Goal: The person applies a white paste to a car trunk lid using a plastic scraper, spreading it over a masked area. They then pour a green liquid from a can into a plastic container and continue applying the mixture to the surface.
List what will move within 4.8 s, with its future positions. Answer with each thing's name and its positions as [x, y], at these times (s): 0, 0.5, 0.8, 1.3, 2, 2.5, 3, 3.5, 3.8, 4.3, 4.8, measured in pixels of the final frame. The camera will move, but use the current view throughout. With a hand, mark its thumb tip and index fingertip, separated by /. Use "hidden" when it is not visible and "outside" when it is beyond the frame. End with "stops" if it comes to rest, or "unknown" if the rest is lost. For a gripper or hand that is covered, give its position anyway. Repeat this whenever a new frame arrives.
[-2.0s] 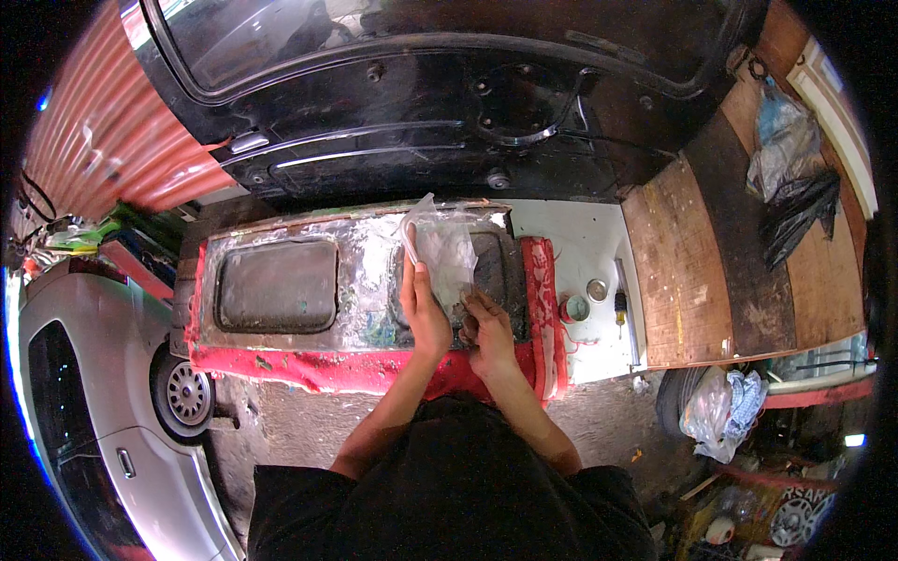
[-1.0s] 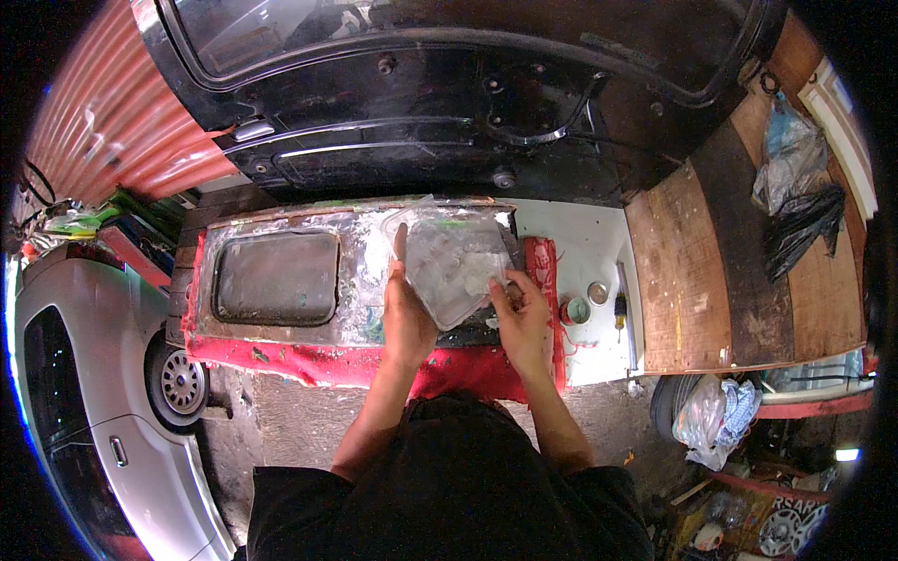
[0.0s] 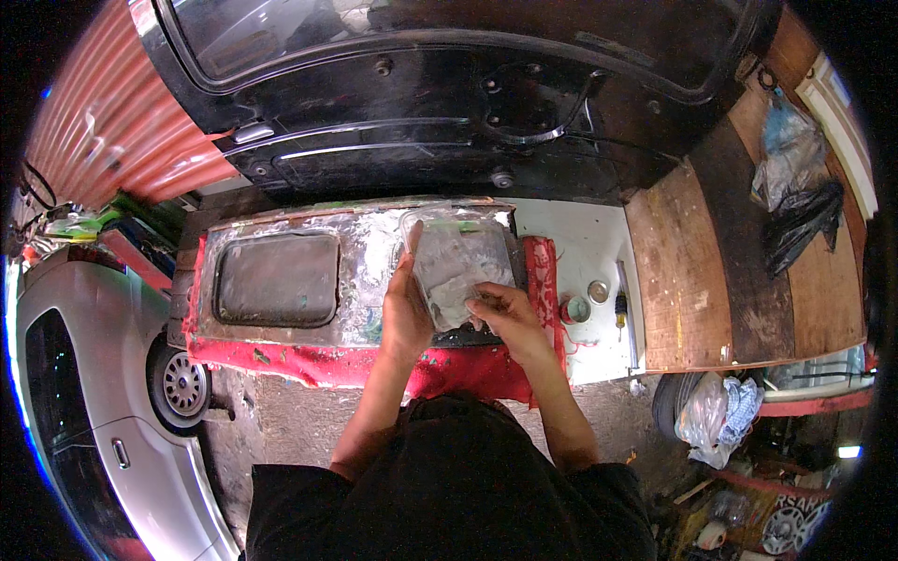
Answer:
small plastic scraper: [453, 296] [469, 278] [466, 290] [468, 307] [512, 273] [491, 287] [481, 292] [459, 299] [445, 305] stops
left hand: [410, 254]/[425, 225] [395, 255]/[409, 227] [387, 257]/[401, 229] [375, 255]/[392, 228] [372, 248]/[395, 221] [386, 244]/[408, 220] [393, 242]/[411, 219] [400, 248]/[420, 224] [409, 251]/[428, 229] [417, 249]/[434, 226] [425, 256]/[432, 230]
right hand: [466, 304]/[464, 293] [493, 295]/[488, 277] [490, 315]/[476, 297] [495, 324]/[479, 310] [520, 283]/[525, 267] [502, 296]/[510, 286] [489, 300]/[502, 292] [471, 308]/[483, 301] [455, 314]/[466, 304] [456, 315]/[464, 299] [463, 303]/[465, 285]

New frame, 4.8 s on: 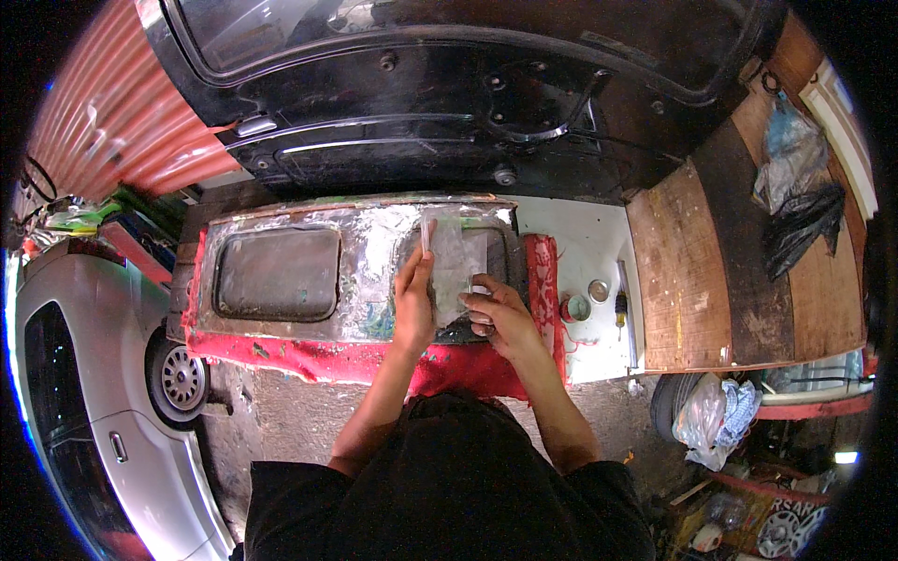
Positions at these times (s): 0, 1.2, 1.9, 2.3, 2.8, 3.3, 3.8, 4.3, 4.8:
clear plastic lid: [453, 265] [416, 277] [372, 296] [348, 305] [313, 300] [295, 290] [290, 267] [306, 264] [302, 269]
small plastic scraper: [452, 299] [423, 300] [384, 329] [453, 306] [434, 281] [393, 279] [383, 273] [383, 229] [363, 255]
left hand: [426, 251]/[433, 226] [374, 271]/[388, 240] [333, 290]/[347, 264] [300, 309]/[321, 283] [272, 315]/[283, 292] [258, 297]/[275, 280] [252, 267]/[271, 255] [269, 267]/[286, 256] [266, 275]/[278, 263]
right hand: [463, 299]/[465, 281] [435, 308]/[439, 292] [395, 335]/[393, 322] [458, 315]/[457, 308] [446, 288]/[441, 286] [397, 288]/[395, 286] [387, 276]/[390, 272] [385, 236]/[386, 228] [366, 271]/[361, 261]

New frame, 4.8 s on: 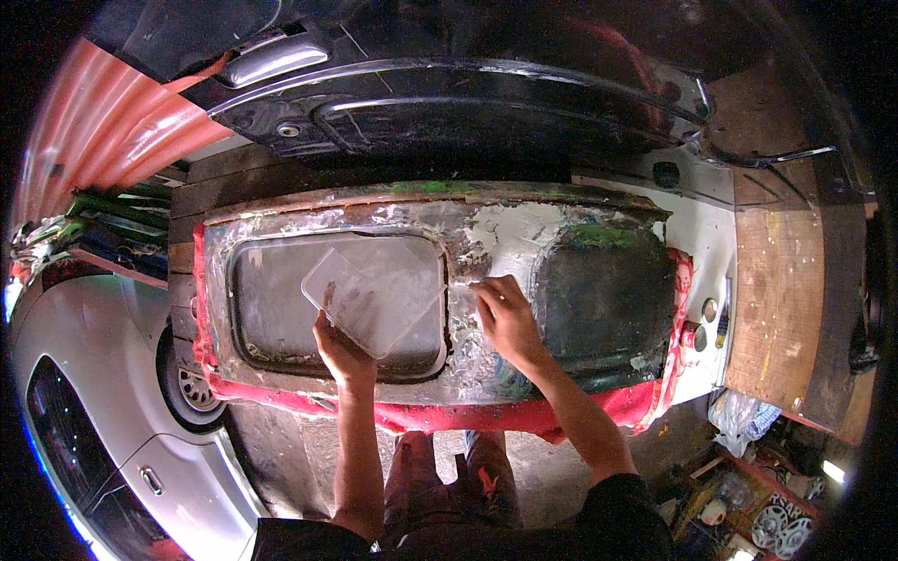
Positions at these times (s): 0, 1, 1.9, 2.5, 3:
small plastic scraper: [476, 273] [483, 242] [476, 294] [465, 280] [468, 280]
right hand: [481, 298]/[476, 285] [498, 259]/[494, 244] [490, 316]/[482, 300] [483, 290]/[477, 274] [482, 296]/[476, 280]

